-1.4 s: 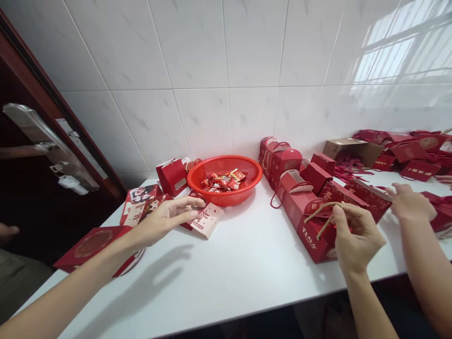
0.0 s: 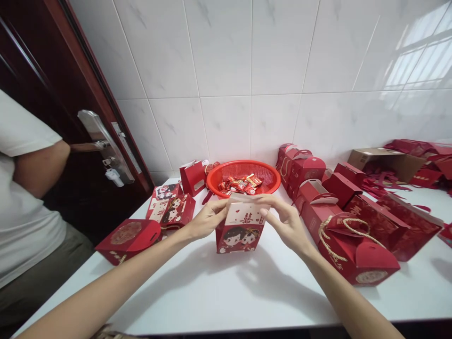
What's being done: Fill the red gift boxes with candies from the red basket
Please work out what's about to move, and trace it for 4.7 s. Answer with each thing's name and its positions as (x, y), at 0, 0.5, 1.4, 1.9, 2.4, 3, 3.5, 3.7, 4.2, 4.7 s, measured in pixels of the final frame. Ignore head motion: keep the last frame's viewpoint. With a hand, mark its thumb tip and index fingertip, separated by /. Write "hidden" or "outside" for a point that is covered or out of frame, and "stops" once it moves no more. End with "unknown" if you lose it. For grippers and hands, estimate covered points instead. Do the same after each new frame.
red and cream gift box with cartoon couple: (241, 227) (256, 235) stops
handful of wrapped candies: hidden hidden (241, 190) (242, 189) (236, 177) (239, 175) (234, 176) (229, 179) (243, 180) (246, 190)
left hand: (236, 207)/(246, 208) (243, 211)/(243, 208) (244, 199)/(248, 196) (243, 196)/(243, 193) (245, 180)/(243, 173) (244, 176)/(241, 171) (239, 173)/(239, 169) (236, 171)/(237, 171) (254, 180)/(246, 181) (247, 200)/(253, 198)

